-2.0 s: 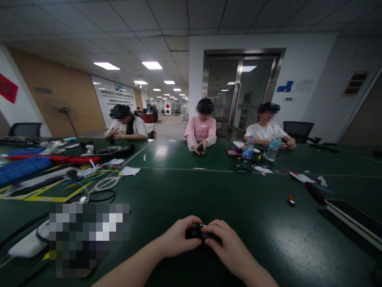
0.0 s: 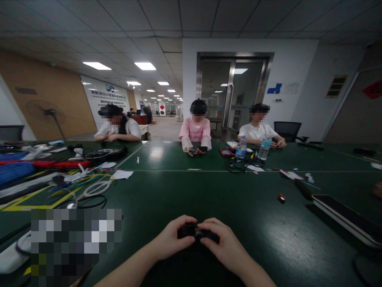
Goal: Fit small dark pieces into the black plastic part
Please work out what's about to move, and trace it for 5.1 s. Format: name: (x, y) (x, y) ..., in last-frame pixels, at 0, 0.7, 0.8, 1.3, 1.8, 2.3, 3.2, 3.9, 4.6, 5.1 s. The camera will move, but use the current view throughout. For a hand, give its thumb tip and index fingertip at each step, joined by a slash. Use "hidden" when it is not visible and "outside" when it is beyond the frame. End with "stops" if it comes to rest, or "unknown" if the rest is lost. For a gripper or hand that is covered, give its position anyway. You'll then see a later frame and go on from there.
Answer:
black plastic housing: (195, 232) (194, 232) (194, 232) (201, 227) (201, 229) (200, 230) stops
left hand: (193, 241)/(198, 222) (194, 242)/(198, 225) (193, 240)/(198, 223) (200, 238)/(199, 220) (200, 245)/(199, 222) (200, 239)/(201, 225) (200, 246)/(201, 225) stops
right hand: (203, 240)/(196, 228) (202, 236)/(196, 229) (203, 236)/(196, 227) (207, 237)/(203, 220) (207, 238)/(205, 221) (206, 236)/(203, 224) (204, 241)/(201, 233) stops

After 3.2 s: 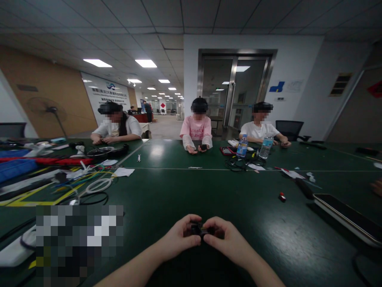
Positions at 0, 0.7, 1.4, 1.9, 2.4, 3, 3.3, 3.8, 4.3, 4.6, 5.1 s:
small dark piece: hidden hidden hidden hidden (207, 224) (224, 205) (230, 203) (232, 201) (230, 203) (229, 204) (211, 216)
right hand: (204, 238)/(202, 230) (205, 236)/(201, 228) (205, 237)/(202, 229) (205, 237)/(203, 229) (206, 229)/(204, 223) (228, 207)/(224, 200) (233, 204)/(229, 199) (235, 203)/(232, 199) (234, 203)/(230, 201) (232, 204)/(229, 201) (213, 219)/(210, 210)

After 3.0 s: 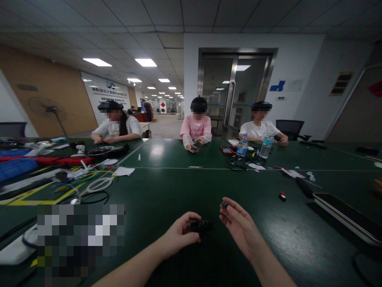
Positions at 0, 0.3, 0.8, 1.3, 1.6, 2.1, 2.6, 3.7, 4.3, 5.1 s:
small dark piece: (224, 204) (230, 202) (232, 201) (231, 203) (229, 203) (211, 215) hidden hidden hidden hidden
right hand: (228, 206)/(225, 200) (234, 203)/(229, 198) (235, 202)/(233, 199) (234, 202)/(231, 200) (233, 203)/(229, 200) (213, 218)/(211, 210) (205, 232)/(201, 227) (209, 240)/(201, 223) (210, 235)/(201, 224) (212, 235)/(207, 219)

